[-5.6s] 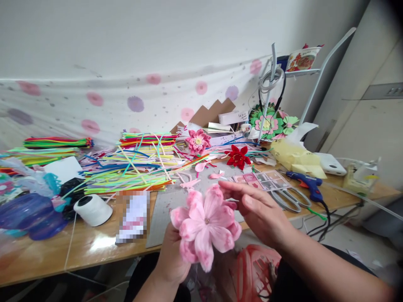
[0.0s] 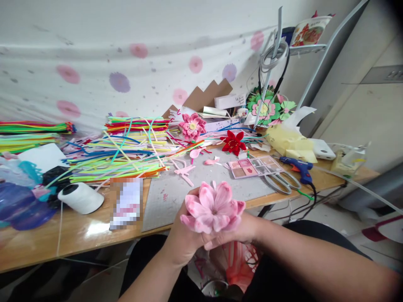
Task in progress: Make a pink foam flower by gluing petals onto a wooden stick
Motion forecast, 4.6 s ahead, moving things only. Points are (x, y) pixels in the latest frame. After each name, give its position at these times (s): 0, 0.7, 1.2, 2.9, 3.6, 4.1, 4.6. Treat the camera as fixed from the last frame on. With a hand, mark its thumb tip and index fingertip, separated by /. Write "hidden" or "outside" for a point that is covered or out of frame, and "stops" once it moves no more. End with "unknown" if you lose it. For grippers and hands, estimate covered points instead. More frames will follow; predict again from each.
light pink flower on wooden stick: (213, 210) (189, 180) (180, 171) (184, 160) stops
pink makeup palette: (254, 167) (254, 167) (254, 167) (254, 167) (254, 167) (246, 164) (254, 156)
left hand: (221, 233)/(209, 191) (205, 207)/(205, 192) (175, 216)/(177, 222) unknown

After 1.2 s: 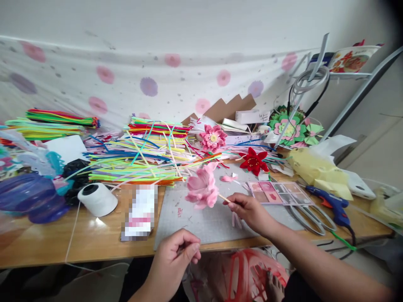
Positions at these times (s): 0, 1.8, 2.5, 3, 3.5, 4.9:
light pink flower on wooden stick: (203, 187) (202, 171) stops
pink makeup palette: (279, 193) (279, 193) (279, 193) (272, 190) (280, 182) (282, 182)
pink petal: (226, 179) (226, 179) (226, 179) (226, 179) (226, 179) (212, 164)
right hand: (226, 204)/(225, 208) (220, 170)/(216, 168) (243, 228)/(235, 220) (273, 203)/(263, 177) (286, 188)/(265, 170) (218, 164)/(218, 163)

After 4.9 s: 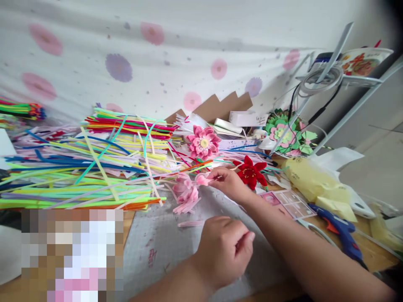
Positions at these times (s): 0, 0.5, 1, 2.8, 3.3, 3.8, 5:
light pink flower on wooden stick: (185, 190) (185, 190) (185, 190) hidden hidden (187, 200) hidden
pink petal: (201, 180) (213, 190) (212, 218) stops
pink petal: (201, 177) (201, 177) (207, 164) (239, 182) (237, 211) (247, 203) (250, 254)
left hand: (247, 233)/(246, 248) (244, 231)/(245, 247) (208, 205)/(211, 200) unknown
right hand: (209, 181)/(210, 179) (211, 185)/(209, 184) (207, 167)/(208, 169) (227, 199)/(217, 205) (216, 215)/(213, 219) (261, 223)/(256, 186) (267, 279)/(291, 260)

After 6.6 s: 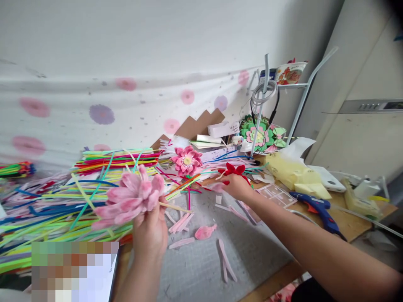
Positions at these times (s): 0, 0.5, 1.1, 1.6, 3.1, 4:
light pink flower on wooden stick: (132, 199) (188, 185) (185, 203) (191, 195) stops
pale pink pipe cleaner pieces: (182, 243) (182, 243) (182, 243) (182, 243) (211, 244) hidden
bunch of short pink pipe cleaners: (181, 222) (181, 222) (181, 222) (184, 223) (153, 265) (153, 265)
left hand: (157, 195)/(156, 193) (199, 210)/(196, 200) (244, 262)/(245, 255) (181, 219)/(182, 221) (211, 249)/(210, 242) (179, 232)/(179, 235)
right hand: (220, 184)/(219, 183) (197, 190)/(197, 196) (191, 194)/(190, 194) (203, 183)/(202, 182) (232, 249)/(235, 240) (230, 236)/(237, 234)

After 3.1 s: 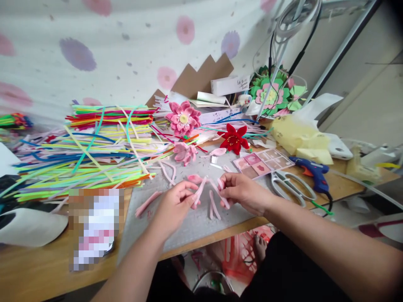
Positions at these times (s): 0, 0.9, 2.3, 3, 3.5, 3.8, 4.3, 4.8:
pale pink pipe cleaner pieces: (199, 192) hidden (212, 209) (212, 207) (208, 208) (205, 207) (207, 196) (190, 174)
left hand: (198, 196)/(198, 191) (171, 182)/(171, 184) (218, 208)/(216, 216) (213, 214)/(214, 219) (207, 218)/(201, 227) (205, 216)/(201, 225) (218, 203)/(215, 209) (200, 172)/(196, 176)
right hand: (216, 196)/(221, 190) (217, 187)/(224, 186) (217, 182)/(212, 180) (225, 207)/(213, 204) (209, 199)/(202, 199) (206, 197)/(200, 197) (211, 183)/(205, 193) (215, 180)/(211, 185)

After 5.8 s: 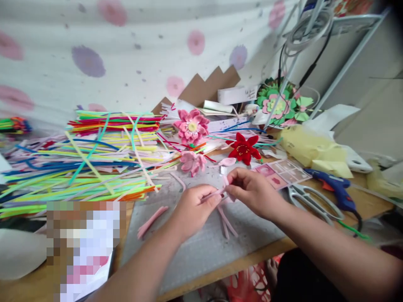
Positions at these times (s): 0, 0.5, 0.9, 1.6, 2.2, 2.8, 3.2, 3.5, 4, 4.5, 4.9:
pink petal: (226, 182) (223, 184) (228, 178) (229, 179) (219, 185) (261, 172) stops
pale pink pipe cleaner pieces: (216, 194) (221, 195) (217, 206) (215, 204) (211, 203) (227, 199) (225, 202) (223, 204) (220, 205) (229, 202) (223, 205)
left hand: (220, 195)/(221, 204) (218, 195)/(221, 200) (224, 193)/(220, 200) (223, 192)/(218, 198) (220, 191)/(218, 197) (222, 196)/(216, 202) (225, 197)/(218, 204) (223, 198)/(218, 205) (223, 195)/(218, 203) (223, 199)/(220, 205) (222, 203)/(220, 209)
right hand: (225, 188)/(228, 188) (228, 190)/(228, 190) (225, 184)/(230, 185) (226, 186)/(228, 186) (222, 193)/(220, 194) (234, 199)/(226, 194) (237, 197)/(233, 198) (239, 200)/(236, 199) (230, 206)/(240, 206) (250, 197)/(240, 199) (232, 207)/(231, 208)

